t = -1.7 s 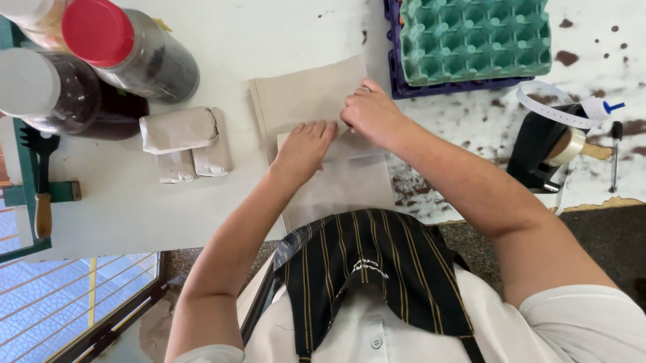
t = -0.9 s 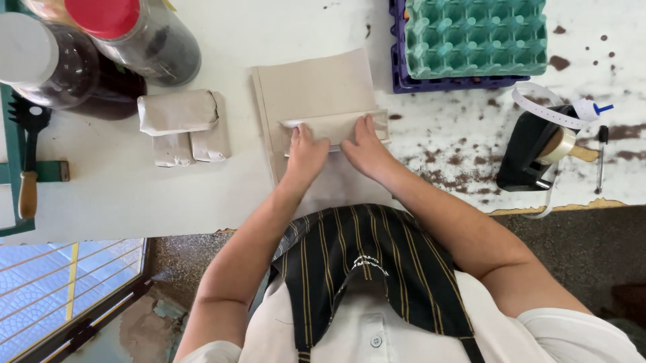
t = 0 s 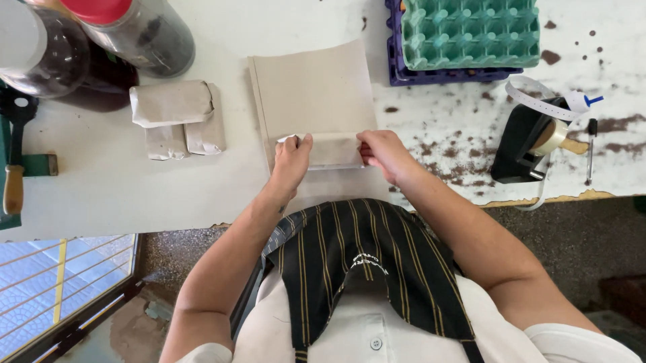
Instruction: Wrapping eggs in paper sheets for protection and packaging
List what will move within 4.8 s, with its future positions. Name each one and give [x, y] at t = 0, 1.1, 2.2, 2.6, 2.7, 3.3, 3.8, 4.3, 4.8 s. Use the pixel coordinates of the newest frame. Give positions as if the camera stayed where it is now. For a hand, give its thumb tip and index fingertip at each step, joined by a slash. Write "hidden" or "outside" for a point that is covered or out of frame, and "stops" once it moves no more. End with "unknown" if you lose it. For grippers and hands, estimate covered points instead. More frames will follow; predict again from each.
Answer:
paper-wrapped egg bundle: [328, 150] [328, 156] [327, 137] [333, 165] [336, 164] [336, 167] [341, 168] [348, 167] [353, 169]
left hand: [311, 137]/[306, 147] [294, 164]/[299, 153] [296, 148]/[288, 144] [331, 130]/[331, 123] [336, 127]/[337, 122] [328, 133]/[327, 131] [337, 158]/[348, 136] [339, 167]/[353, 142] [343, 169]/[354, 143]
right hand: [355, 137]/[355, 142] [362, 154]/[362, 136] [354, 147]/[363, 127] [347, 183]/[351, 174] [350, 160]/[356, 145] [342, 135]/[345, 127] [358, 151]/[344, 141] [553, 165]/[553, 164] [537, 186]/[526, 196]

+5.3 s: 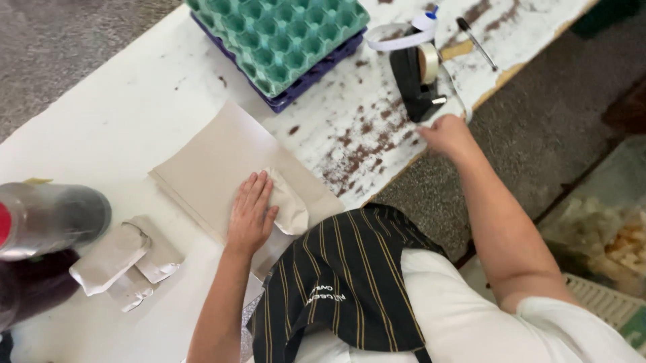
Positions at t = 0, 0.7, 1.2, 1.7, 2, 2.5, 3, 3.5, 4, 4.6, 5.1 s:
left hand: [280, 206]/[273, 180] [274, 200]/[266, 183] [266, 189]/[259, 177] [257, 202]/[238, 189] [250, 189]/[246, 197] [249, 170]/[247, 177] [257, 185]/[248, 183] [252, 183]/[241, 187] [257, 191]/[252, 190] [255, 217]/[260, 197] [260, 217]/[267, 196]
right hand: [421, 133]/[428, 143] [258, 180]/[265, 165] [264, 175]/[252, 161] [308, 204]/[319, 196] [276, 198]/[273, 176] [259, 195]/[250, 174] [256, 186]/[259, 183] [257, 189]/[260, 180] [265, 185]/[266, 176] [280, 195]/[264, 199] [407, 116]/[404, 110]

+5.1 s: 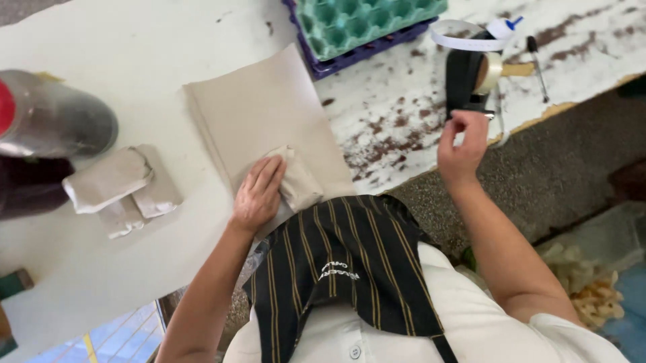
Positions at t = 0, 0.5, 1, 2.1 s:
right hand: [450, 121]/[451, 114] [496, 107]/[490, 119] [475, 128]/[473, 136] [287, 160]/[304, 151]

